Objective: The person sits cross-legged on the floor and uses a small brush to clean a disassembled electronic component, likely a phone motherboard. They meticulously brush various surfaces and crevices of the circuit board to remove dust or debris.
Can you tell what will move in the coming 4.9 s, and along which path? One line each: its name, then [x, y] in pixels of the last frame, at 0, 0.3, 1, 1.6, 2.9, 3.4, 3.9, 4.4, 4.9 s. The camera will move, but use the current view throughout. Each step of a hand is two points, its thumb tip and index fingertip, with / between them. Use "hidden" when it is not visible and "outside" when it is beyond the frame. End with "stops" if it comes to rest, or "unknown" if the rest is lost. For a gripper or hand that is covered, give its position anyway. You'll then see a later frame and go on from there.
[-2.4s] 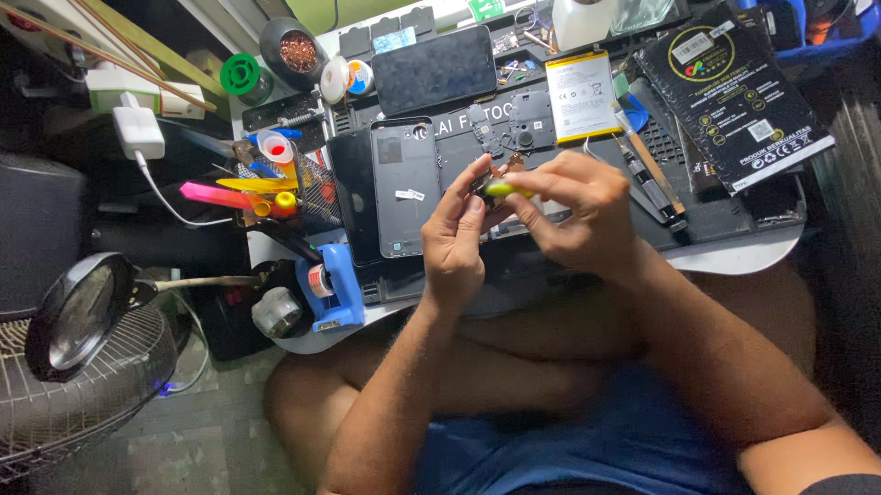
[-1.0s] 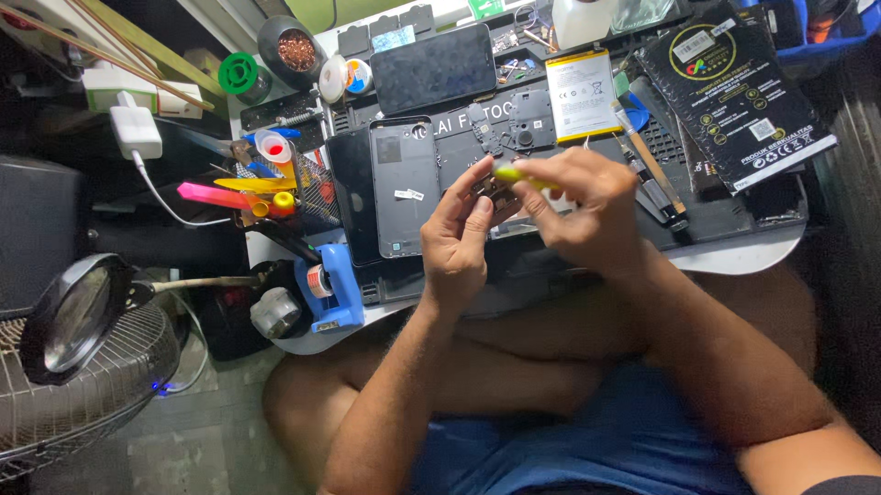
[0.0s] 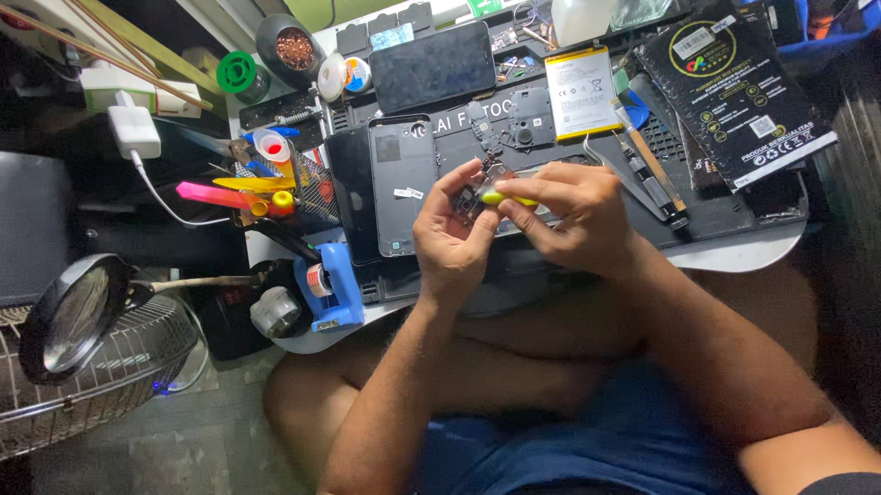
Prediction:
small yellow-green brush: [513, 199] [516, 195] [518, 192] [520, 189] [522, 188] [526, 183] [520, 191] [520, 192] [517, 199]
right hand: [502, 196]/[494, 188] [506, 193]/[498, 180] [504, 195]/[493, 184] [506, 192]/[495, 181] [515, 182]/[505, 166] [514, 184]/[504, 171] stops

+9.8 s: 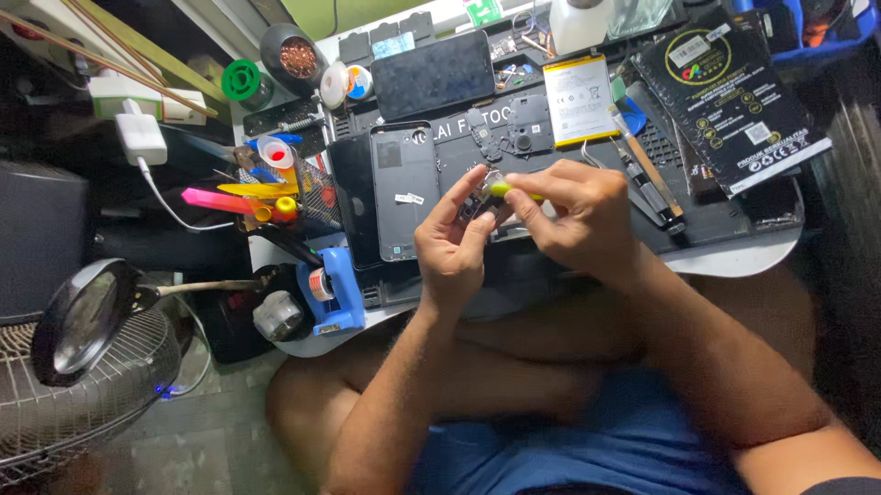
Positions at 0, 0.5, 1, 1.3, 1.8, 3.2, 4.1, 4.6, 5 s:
phone circuit board with copper shields: [479, 202] [480, 205] [474, 183] [466, 172] [472, 179] [505, 106] [496, 126] [486, 125] [482, 122]
small yellow-green brush: [522, 194] [522, 189] [522, 189] [520, 190] [521, 192] [556, 86] [559, 109] [547, 118] [542, 118]
left hand: [492, 211]/[482, 168] [490, 211]/[480, 169] [482, 202]/[475, 149] [475, 190]/[469, 141] [475, 192]/[470, 141] [488, 132]/[503, 73] [489, 122]/[481, 75] [483, 143]/[479, 81] [494, 136]/[478, 78]
right hand: [509, 194]/[501, 185] [512, 186]/[505, 178] [511, 186]/[507, 177] [509, 193]/[506, 176] [511, 198]/[505, 183] [549, 107]/[549, 47] [544, 102]/[542, 91] [537, 113]/[536, 100] [534, 114]/[531, 103]

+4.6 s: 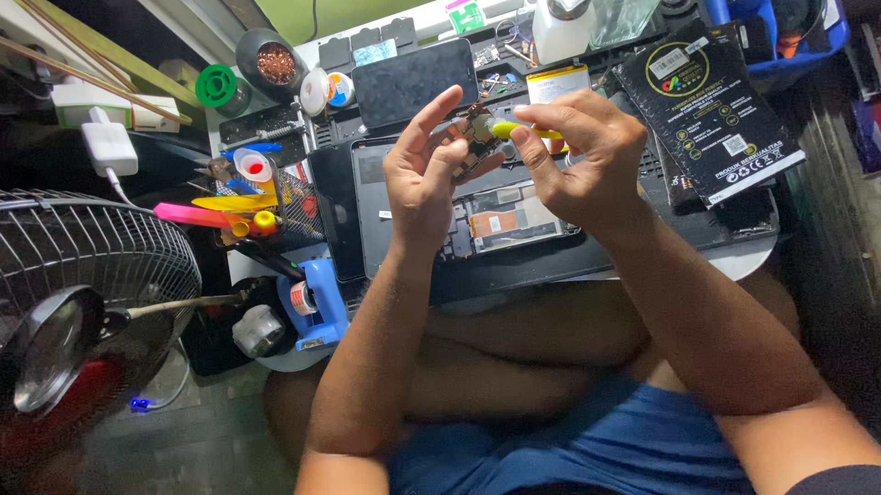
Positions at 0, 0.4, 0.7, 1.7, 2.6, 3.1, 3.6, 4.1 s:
phone circuit board with copper shields: [467, 138] [463, 135] [466, 138] [460, 138] [474, 129] [502, 144] stops
small yellow-green brush: [527, 133] [522, 133] [524, 137] [522, 140] [503, 168] [552, 125] stops
left hand: [464, 155]/[459, 94] [475, 150]/[458, 91] [460, 149]/[457, 92] [484, 153]/[459, 94] [462, 161]/[462, 94] [491, 169]/[493, 102] [485, 176]/[495, 106] [486, 178]/[499, 105]
right hand: [518, 129]/[516, 115] [514, 129]/[511, 118] [513, 133]/[511, 122] [509, 136]/[507, 126] [487, 163]/[485, 154] [507, 151]/[513, 126] [505, 150]/[508, 125] [521, 159]/[512, 124]

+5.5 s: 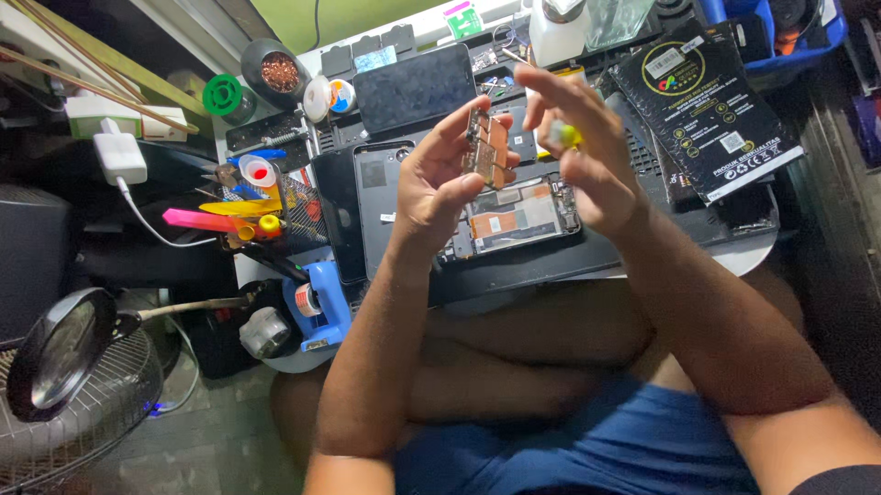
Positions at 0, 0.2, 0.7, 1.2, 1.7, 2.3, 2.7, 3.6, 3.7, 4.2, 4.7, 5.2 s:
phone circuit board with copper shields: [487, 148] [484, 145] [496, 153] [496, 147] [494, 146] [490, 153] [500, 159] [498, 165] [493, 162] [505, 167] [508, 176] [505, 151]
small yellow-green brush: [566, 138] [532, 145] [542, 143] [532, 168] [530, 165] [539, 149] [547, 135] [559, 142] [545, 160] [556, 136] stops
left hand: [489, 184]/[481, 102] [480, 177]/[479, 104] [488, 191]/[494, 112] [493, 185]/[494, 110] [491, 189]/[489, 109] [487, 189]/[487, 109] [488, 193]/[495, 113] [530, 202]/[492, 119] [536, 201]/[488, 116] [476, 163]/[471, 136] [484, 175]/[478, 150] [509, 175]/[485, 122]
right hand: [560, 175]/[515, 94] [517, 138]/[504, 103] [517, 137]/[531, 130] [507, 158]/[517, 153] [506, 163]/[516, 163] [515, 151]/[524, 154] [518, 133]/[532, 125] [527, 160]/[514, 147] [514, 175]/[511, 158] [520, 162]/[518, 159] [518, 167]/[518, 167] [519, 148]/[519, 147]

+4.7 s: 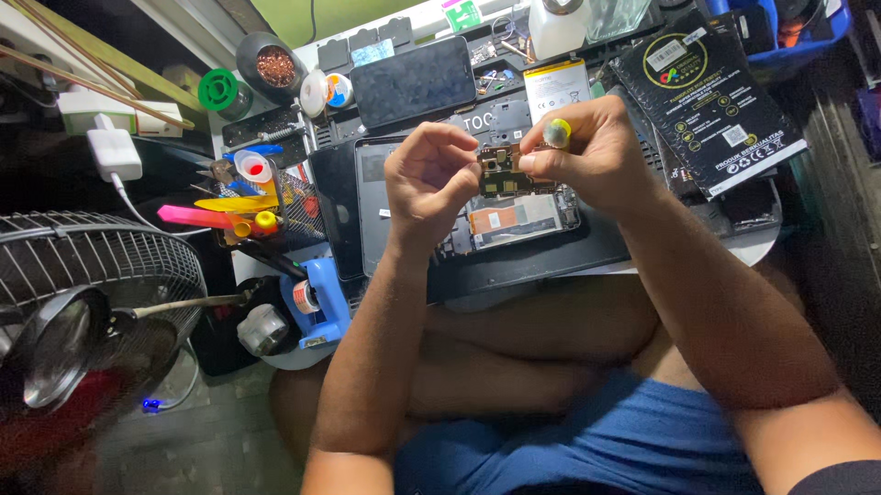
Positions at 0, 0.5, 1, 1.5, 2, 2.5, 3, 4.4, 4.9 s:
phone circuit board with copper shields: [507, 169] [504, 144] [493, 131] [491, 205] [485, 223] [495, 217] [500, 220] [507, 226] [508, 224]
small yellow-green brush: [557, 133] [561, 132] [567, 140] [600, 128] [616, 176] [539, 217] [553, 191] [565, 209] [569, 209]
left hand: [483, 169]/[477, 143] [508, 168]/[483, 114] [526, 180]/[479, 81] [519, 252]/[481, 157] [510, 268]/[470, 175] [501, 248]/[474, 171] [507, 258]/[485, 177] [518, 266]/[504, 186] [511, 260]/[508, 195]
right hand: [517, 161]/[517, 160] [517, 141]/[518, 140] [548, 163]/[513, 125] [573, 146]/[551, 119] [614, 186]/[612, 170] [530, 214]/[526, 193] [541, 192]/[536, 187] [518, 213]/[516, 201] [519, 212]/[521, 200]

